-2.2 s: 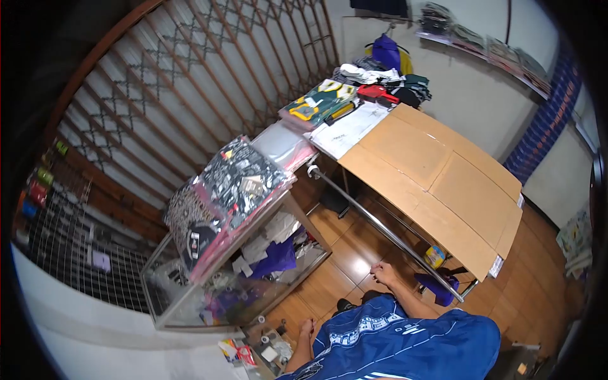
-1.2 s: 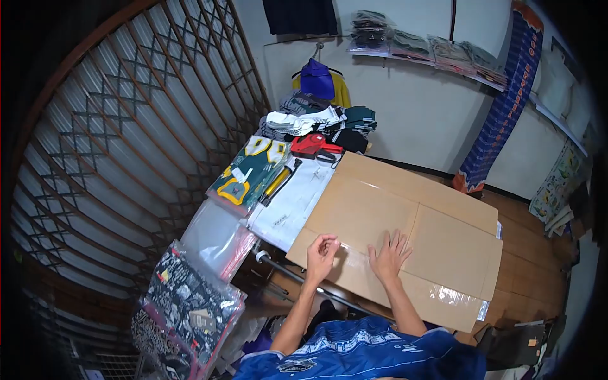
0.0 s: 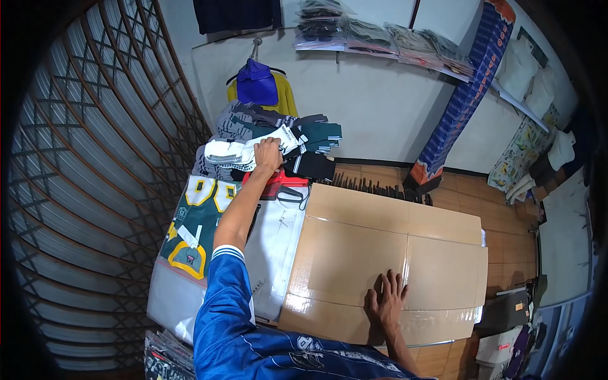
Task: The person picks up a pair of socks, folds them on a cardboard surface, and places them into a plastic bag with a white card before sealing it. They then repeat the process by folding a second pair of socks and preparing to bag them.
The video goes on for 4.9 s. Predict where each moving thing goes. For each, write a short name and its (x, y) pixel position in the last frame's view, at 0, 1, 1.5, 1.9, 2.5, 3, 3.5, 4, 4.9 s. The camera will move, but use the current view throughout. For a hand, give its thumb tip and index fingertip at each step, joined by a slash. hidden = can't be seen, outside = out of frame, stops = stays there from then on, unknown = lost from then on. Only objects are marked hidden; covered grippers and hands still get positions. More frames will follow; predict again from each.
white patterned pair of socks: (264, 146) (374, 273) (388, 285) (399, 289) (397, 288) (397, 288) (400, 287) (397, 288) (403, 289)
left hand: (278, 152)/(278, 142) (395, 290)/(398, 280) (355, 281)/(340, 260) (373, 291)/(358, 275) (372, 289)/(357, 272) (371, 288)/(363, 275) (366, 281)/(358, 271) (360, 283)/(357, 274) (394, 310)/(396, 305)
right hand: (372, 292)/(385, 276) (415, 288)/(419, 282) (429, 295)/(434, 284) (434, 285)/(445, 273) (432, 285)/(440, 270) (433, 283)/(438, 274) (437, 283)/(439, 281) (435, 284)/(435, 280) (442, 282)/(444, 280)

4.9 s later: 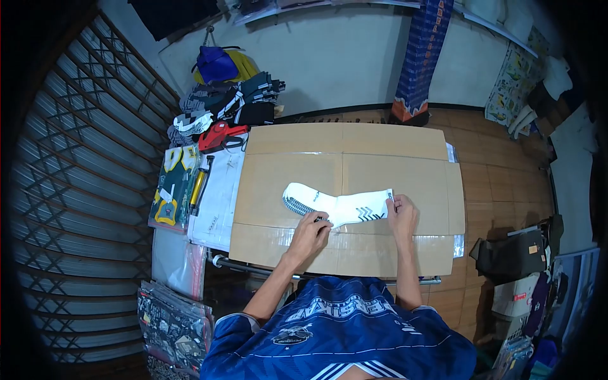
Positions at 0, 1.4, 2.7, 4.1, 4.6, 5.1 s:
white patterned pair of socks: (337, 208) (338, 208) (334, 209) (340, 208) (354, 208) (354, 208)
left hand: (327, 230)/(329, 225) (296, 198)/(281, 185) (303, 188)/(293, 177) (330, 190)/(318, 177) (375, 217)/(372, 204) (375, 229)/(374, 213)
right hand: (390, 201)/(395, 198) (358, 210)/(378, 190) (335, 225)/(338, 202) (366, 207)/(373, 192) (385, 212)/(388, 208) (385, 213)/(388, 209)

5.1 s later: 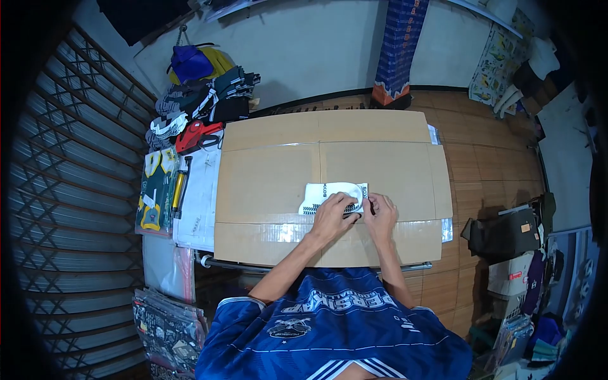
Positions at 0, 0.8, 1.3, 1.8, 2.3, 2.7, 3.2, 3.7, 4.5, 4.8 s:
larger clear plastic bag with white header: hidden hidden hidden hidden hidden hidden hidden (240, 341) (261, 363) (264, 350)
left hand: (357, 219)/(355, 202) (351, 228)/(343, 197) (320, 242)/(315, 229) (269, 300)/(265, 293) (265, 355)/(261, 352) (250, 359)/(255, 351) (240, 352)/(239, 350) (229, 338)/(229, 336) (267, 374)/(268, 373) (268, 361)/(267, 358)
right hand: (366, 201)/(370, 197) (360, 201)/(369, 197) (367, 209)/(369, 209) (288, 266)/(288, 265) (297, 315)/(303, 315) (344, 293)/(346, 297) (349, 297)/(351, 300) (338, 306)/(341, 308) (274, 345)/(274, 335) (283, 341)/(279, 333)

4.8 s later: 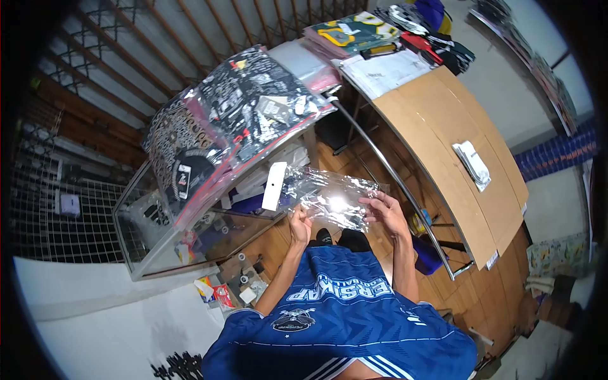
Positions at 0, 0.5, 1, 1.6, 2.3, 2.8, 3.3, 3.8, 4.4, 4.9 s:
larger clear plastic bag with white header: (325, 196) (364, 189) (354, 203) (284, 200) hidden hidden hidden hidden hidden hidden
clear plastic bag with white header: hidden hidden hidden hidden hidden hidden hidden hidden (286, 206) (354, 208)
left hand: (302, 212)/(306, 208) (319, 172)/(320, 169) (318, 204)/(296, 179) (268, 201)/(271, 202) (274, 148)/(267, 144) (270, 154)/(264, 149) (245, 185)/(237, 191) (235, 184)/(232, 184) (284, 214)/(283, 216) (292, 206)/(293, 204)
right hand: (371, 199)/(365, 194) (408, 211)/(403, 205) (404, 206)/(398, 202) (365, 181)/(360, 181) (382, 224)/(379, 225) (379, 221)/(377, 222) (372, 221)/(370, 222) (379, 236)/(376, 238) (330, 213)/(329, 215) (351, 204)/(350, 199)

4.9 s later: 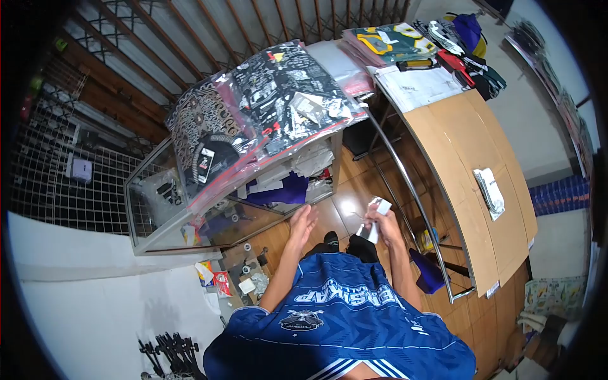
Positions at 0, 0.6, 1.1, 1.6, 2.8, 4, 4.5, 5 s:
white patterned pair of socks: (489, 193) (489, 193) (489, 193) (489, 193) (495, 203) (480, 206) (480, 203) (478, 189)
clear plastic bag with white header: (371, 218) (421, 199) (462, 168) (488, 139) (489, 164) (490, 162) (490, 156) (484, 151)
left hand: (309, 206)/(310, 204) (382, 180)/(380, 178) (430, 152)/(426, 145) (469, 139)/(469, 136) (468, 178)/(470, 176) (478, 182)/(481, 180) stops
right hand: (369, 213)/(368, 208) (449, 212)/(448, 206) (485, 186)/(482, 183) (500, 177)/(510, 170) (502, 215)/(505, 213) (485, 222)/(491, 220) (478, 218)/(491, 206) (474, 199)/(488, 190)

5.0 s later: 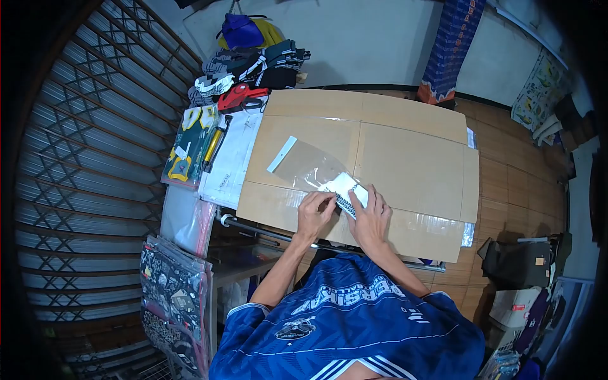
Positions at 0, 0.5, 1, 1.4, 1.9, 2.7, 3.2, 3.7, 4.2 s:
white patterned pair of socks: (348, 195) (346, 197) (326, 183) (328, 186) (310, 170) (304, 166) (309, 167) stops
left hand: (332, 199)/(331, 194) (330, 208)/(303, 186) (329, 209)/(306, 187) (329, 209)/(307, 186) (328, 209)/(306, 187) (312, 203)/(293, 191) (311, 201)/(307, 194) (313, 207)/(316, 203) (311, 202)/(311, 205)
right hand: (349, 215)/(353, 192) (357, 222)/(374, 196) (336, 203)/(353, 177) (354, 215)/(359, 205) (337, 205)/(338, 187) (348, 177)/(353, 171) (348, 175)/(345, 173) (350, 188)/(346, 185) (345, 183)/(348, 184)

